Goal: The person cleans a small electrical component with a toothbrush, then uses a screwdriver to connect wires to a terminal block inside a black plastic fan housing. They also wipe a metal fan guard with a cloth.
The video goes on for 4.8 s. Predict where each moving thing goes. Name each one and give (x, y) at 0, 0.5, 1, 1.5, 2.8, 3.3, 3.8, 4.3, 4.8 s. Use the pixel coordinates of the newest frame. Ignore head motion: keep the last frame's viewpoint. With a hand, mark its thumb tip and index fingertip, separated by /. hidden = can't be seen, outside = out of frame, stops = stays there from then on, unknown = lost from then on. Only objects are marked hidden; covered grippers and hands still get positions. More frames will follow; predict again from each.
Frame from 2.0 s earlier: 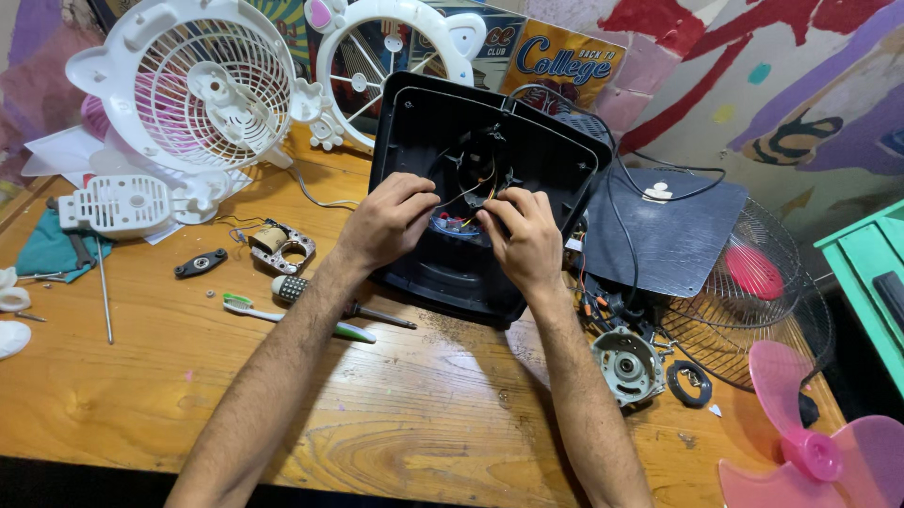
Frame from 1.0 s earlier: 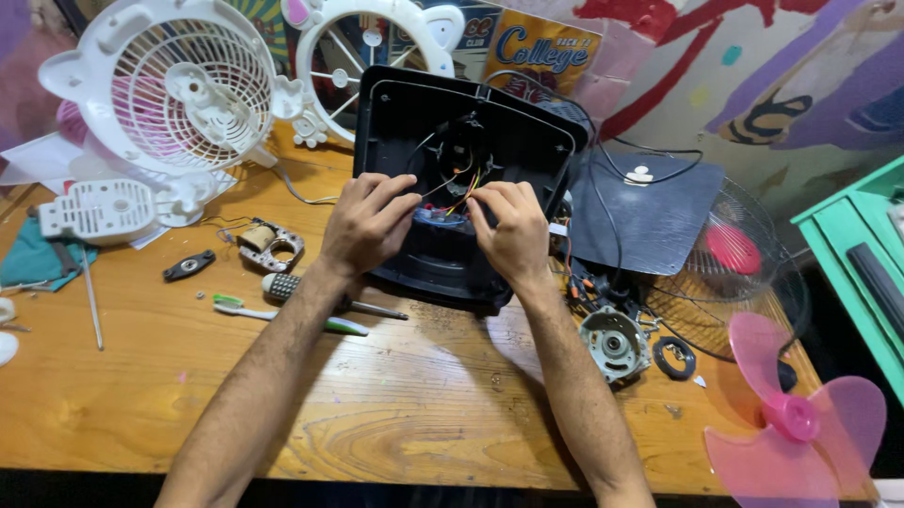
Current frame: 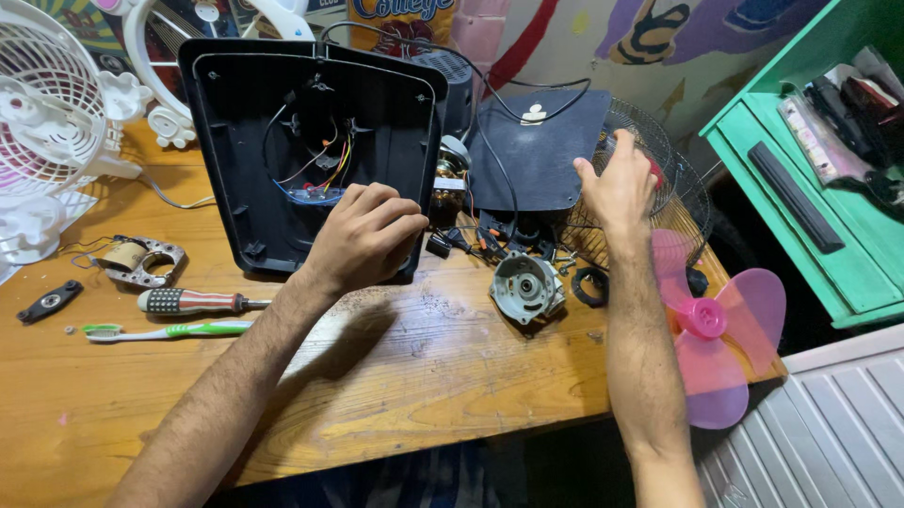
dark gray textured base cover plate: (537, 150) (540, 148) (599, 131) (651, 87) outside outside outside outside outside
left hand: (416, 229)/(421, 222) (433, 241)/(440, 232) (434, 249)/(435, 238) (411, 244)/(403, 231) outside outside outside outside outside
right hand: (578, 163)/(619, 135) (572, 169)/(574, 174) (632, 148)/(634, 155) (702, 141)/(703, 144) outside outside outside outside outside

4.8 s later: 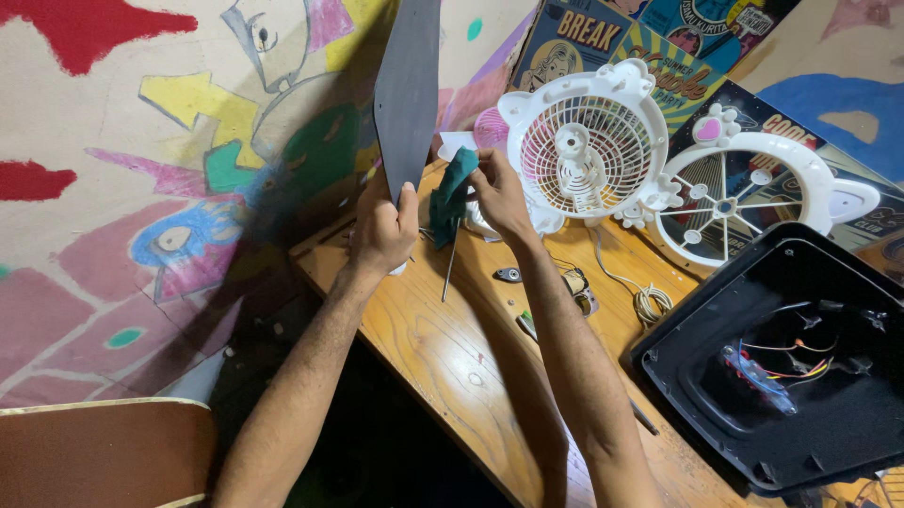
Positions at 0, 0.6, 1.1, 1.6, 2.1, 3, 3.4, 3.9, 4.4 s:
dark gray textured base cover plate: (407, 92) (405, 93) (469, 108) (545, 105) (523, 125) (590, 185) (581, 175) (535, 137) (563, 167)
teal cloth: (451, 195) (493, 161) (506, 194) (537, 216) (537, 202) (569, 207) (508, 224) (563, 199) (617, 204)
left hand: (407, 185)/(414, 172) (412, 184)/(422, 187) (477, 193)/(475, 221) (501, 178)/(509, 184) (487, 178)/(479, 214) (527, 214)/(542, 214) (490, 177)/(533, 175) (464, 158)/(496, 154) (479, 163)/(512, 166)
right hand: (466, 164)/(465, 157) (532, 135)/(534, 124) (520, 189)/(523, 161) (530, 212)/(545, 187) (543, 217)/(547, 192) (582, 191)/(608, 156) (509, 226)/(518, 176) (570, 194)/(593, 154) (642, 183)/(679, 146)

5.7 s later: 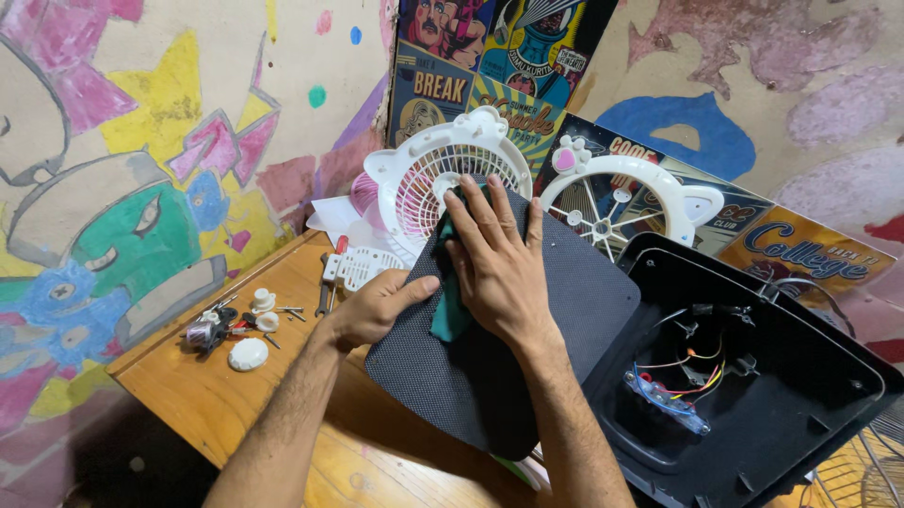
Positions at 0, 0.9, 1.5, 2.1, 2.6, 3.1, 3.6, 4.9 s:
dark gray textured base cover plate: (501, 322) (463, 238) (398, 191) (426, 201) (459, 217) (468, 291) (388, 310) (405, 236)
teal cloth: (451, 289) (405, 284) (414, 251) (379, 261) (392, 273) (412, 241) (455, 272) hidden
left hand: (430, 284)/(439, 306) (378, 227)/(405, 249) (313, 204)/(346, 232) (321, 218)/(352, 205) (356, 221)/(370, 190) (378, 258)/(385, 211) (286, 278)/(311, 224) (394, 288)/(373, 246)
right hand: (452, 245)/(450, 197) (409, 276)/(413, 236) (430, 276)/(416, 250) (392, 303)/(381, 256) (386, 249)/(373, 204) (405, 210)/(405, 155) (454, 257)/(464, 207) (447, 298)/(448, 279)

